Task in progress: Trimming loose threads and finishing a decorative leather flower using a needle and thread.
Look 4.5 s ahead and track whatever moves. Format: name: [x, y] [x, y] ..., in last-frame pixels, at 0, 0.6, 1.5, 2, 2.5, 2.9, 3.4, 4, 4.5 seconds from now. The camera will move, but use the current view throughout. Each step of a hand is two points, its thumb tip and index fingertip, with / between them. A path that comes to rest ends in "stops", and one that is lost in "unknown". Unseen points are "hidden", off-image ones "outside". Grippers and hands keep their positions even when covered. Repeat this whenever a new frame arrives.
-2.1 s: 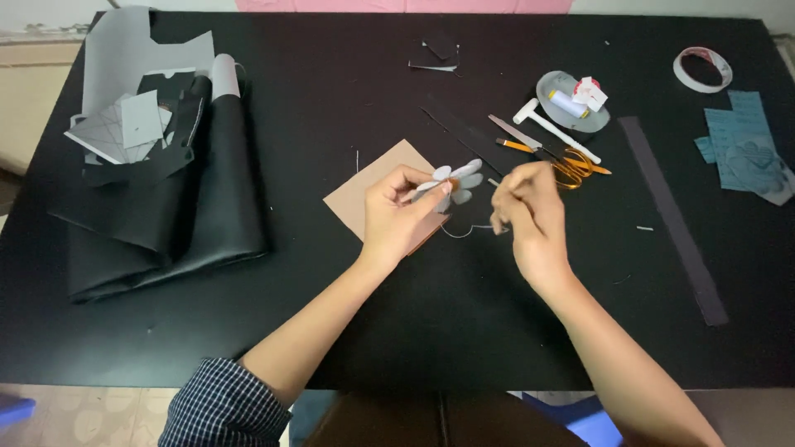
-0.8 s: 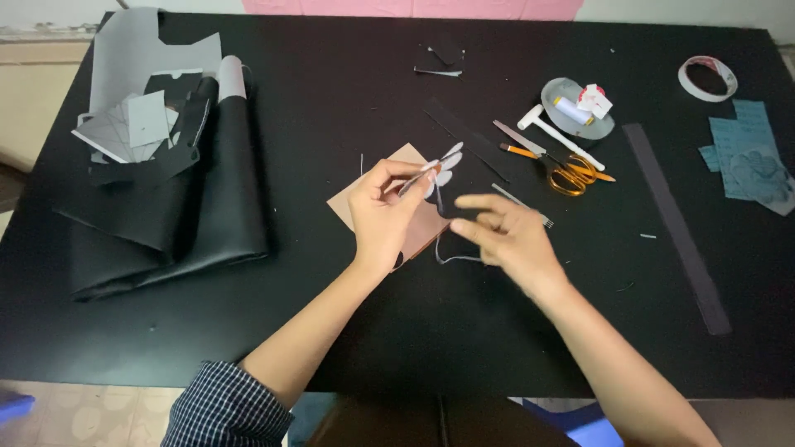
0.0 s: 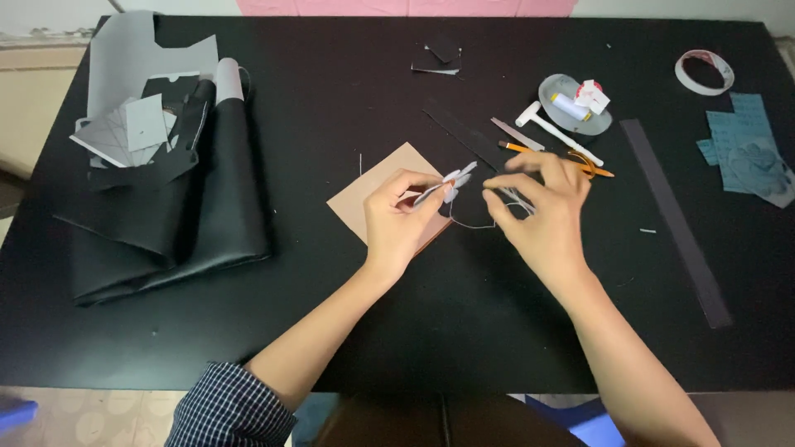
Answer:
gray leather flower with brown center: [447, 184] [461, 200] [458, 191] [459, 194] [457, 186] [456, 184] [461, 193] [465, 199] [462, 191]
needle with white thread: [487, 221] [472, 209] [467, 208] [467, 207] [464, 210] [479, 204] [470, 205] stops
left hand: [447, 188]/[445, 179] [465, 203]/[462, 196] [461, 193]/[456, 187] [460, 196]/[457, 189] [457, 189]/[449, 182] [451, 188]/[444, 185] [464, 197]/[454, 191] [467, 202]/[459, 196] [460, 195]/[452, 189]
right hand: [490, 194]/[489, 187] [473, 203]/[472, 206] [471, 202]/[468, 198] [474, 205]/[469, 206] [476, 200]/[469, 203] [486, 197]/[483, 190] [466, 202]/[473, 196] [482, 196]/[474, 200] [482, 194]/[474, 202]

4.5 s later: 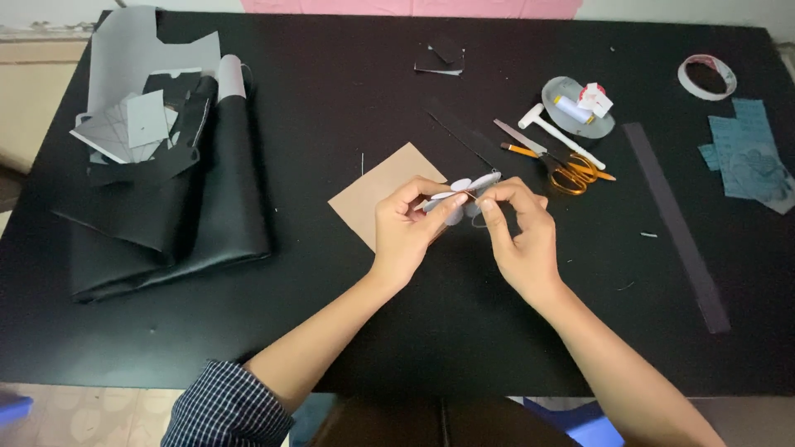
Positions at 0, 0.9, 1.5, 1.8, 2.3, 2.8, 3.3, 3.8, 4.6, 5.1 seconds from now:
gray leather flower with brown center: [465, 195] [457, 186] [443, 181] [431, 173] [433, 175] [429, 167] [436, 175] [444, 182] [430, 172] [425, 166]
needle with white thread: [476, 205] [462, 205] [454, 215] [453, 216] [452, 220] [451, 216] [449, 216] [444, 226] [439, 211] [471, 215]
left hand: [463, 198]/[455, 192] [455, 192]/[448, 185] [443, 185]/[436, 182] [429, 173]/[421, 171] [434, 174]/[425, 175] [427, 170]/[416, 172] [429, 180]/[426, 178] [440, 188]/[438, 183] [427, 180]/[423, 177] [422, 173]/[419, 168]
right hand: [485, 197]/[477, 206] [465, 206]/[467, 203] [457, 237]/[455, 241] [463, 233]/[460, 237] [460, 237]/[460, 242] [470, 208]/[449, 207] [452, 235]/[453, 254] [441, 244]/[441, 261] [456, 230]/[450, 259] [501, 200]/[487, 221]

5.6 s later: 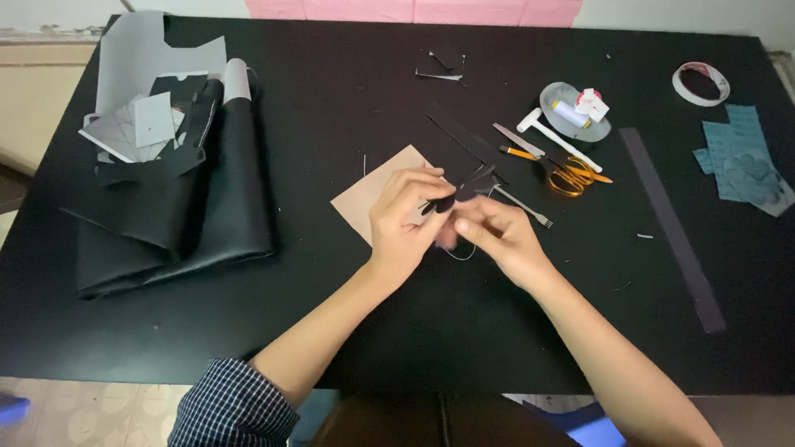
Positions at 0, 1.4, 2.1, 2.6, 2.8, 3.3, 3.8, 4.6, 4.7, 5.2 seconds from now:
gray leather flower with brown center: [460, 192] [338, 132] [387, 146] [471, 205] [470, 204] [469, 199] [470, 198] [466, 202] [471, 203] [475, 209]
needle with white thread: [462, 252] [522, 136] [547, 203] [483, 216] [481, 216] [480, 210] [479, 208] [476, 228] [476, 234] [479, 244]
left hand: [459, 198]/[456, 194] [337, 130]/[334, 128] [386, 148]/[384, 141] [471, 203]/[466, 195] [470, 205]/[465, 195] [468, 199]/[465, 188] [471, 201]/[468, 192] [463, 208]/[467, 199] stops
right hand: [446, 220]/[436, 216] [693, 152]/[687, 143] [692, 188]/[703, 180] [482, 214]/[478, 198] [484, 213]/[479, 201] [481, 209]/[481, 198] [481, 208]/[481, 195] [479, 208]/[473, 208] [483, 210]/[474, 209] [486, 217]/[475, 222]

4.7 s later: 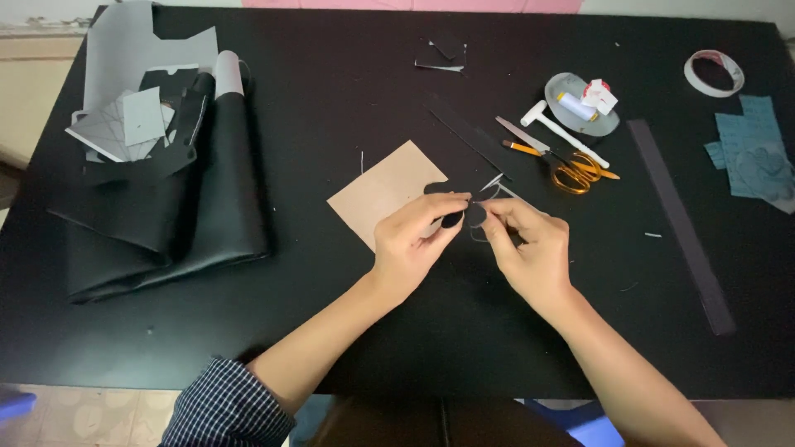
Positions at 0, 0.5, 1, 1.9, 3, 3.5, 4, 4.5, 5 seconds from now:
gray leather flower with brown center: [471, 205] [475, 211] [479, 213] [475, 205] [476, 207] [473, 209] [490, 228] [432, 168] [471, 217]
needle with white thread: [477, 236] [479, 247] hidden hidden [482, 245] [475, 246] [474, 256] [472, 199] [487, 191]
left hand: [468, 211]/[472, 202] [464, 212]/[471, 202] [471, 216]/[480, 213] [470, 206]/[477, 202] [465, 208]/[474, 202] [468, 212]/[476, 202] [484, 223]/[485, 209] [421, 170]/[432, 159] [469, 209]/[472, 193]
right hand: [484, 211]/[474, 210] [487, 219]/[475, 223] [494, 215]/[487, 236] [483, 222]/[478, 238] [477, 217]/[471, 230] [478, 210]/[476, 227] [505, 188]/[493, 179] [503, 203]/[486, 215] [505, 193]/[491, 179]

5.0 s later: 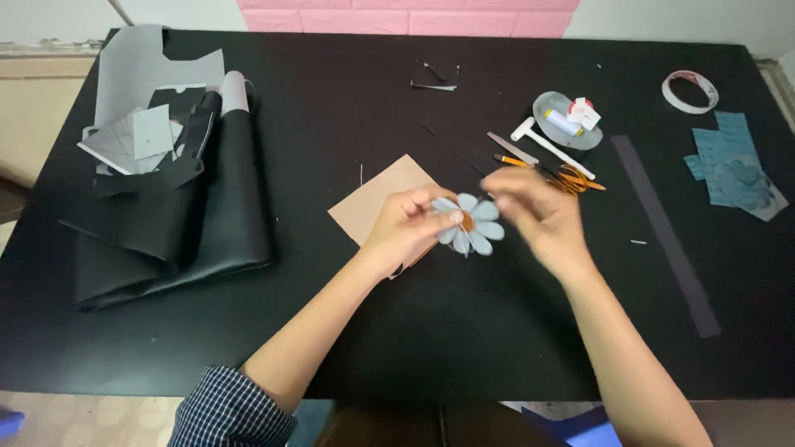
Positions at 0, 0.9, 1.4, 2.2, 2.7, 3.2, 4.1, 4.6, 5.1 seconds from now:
gray leather flower with brown center: [467, 222] [466, 216] [461, 208] [485, 227] [471, 217] [463, 211] [446, 197] [461, 208] [446, 193]
needle with white thread: [482, 199] [528, 194] [554, 190] [490, 260] [516, 231] [521, 185] [547, 206] [505, 225] [506, 233]
left hand: [465, 215]/[467, 200] [462, 211]/[459, 193] [452, 208]/[458, 193] [473, 222]/[473, 208] [463, 212]/[461, 198] [455, 202]/[453, 191] [438, 192]/[441, 185] [462, 204]/[452, 180] [444, 188]/[441, 181]
right hand: [498, 200]/[486, 187] [589, 165]/[587, 168] [661, 162]/[674, 185] [488, 215]/[489, 216] [515, 196]/[509, 194] [538, 181]/[540, 187] [688, 166]/[645, 143] [531, 188]/[512, 188] [545, 175]/[526, 161]

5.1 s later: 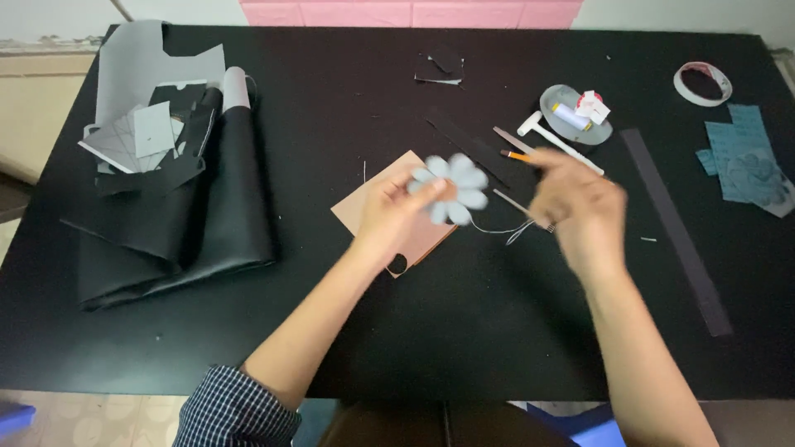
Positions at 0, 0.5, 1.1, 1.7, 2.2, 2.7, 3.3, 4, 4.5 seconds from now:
gray leather flower with brown center: [448, 190] [398, 170] [461, 217] [490, 231] [492, 239] [488, 229] [481, 225] stops
needle with white thread: [509, 230] [548, 167] [505, 202] [513, 224] [524, 223] [519, 252] [508, 259] stops
left hand: [447, 184]/[443, 177] [395, 161]/[400, 162] [467, 211]/[462, 188] [480, 232]/[488, 236] [481, 236]/[490, 240] [483, 222]/[481, 214] [477, 216]/[477, 211] stops
right hand: [550, 171]/[531, 156] [739, 173]/[751, 140] [491, 220]/[491, 186] [537, 199]/[532, 185] [541, 207]/[534, 214] [512, 202]/[503, 203] [497, 218]/[488, 214] [496, 213]/[491, 215] [493, 218]/[490, 220]

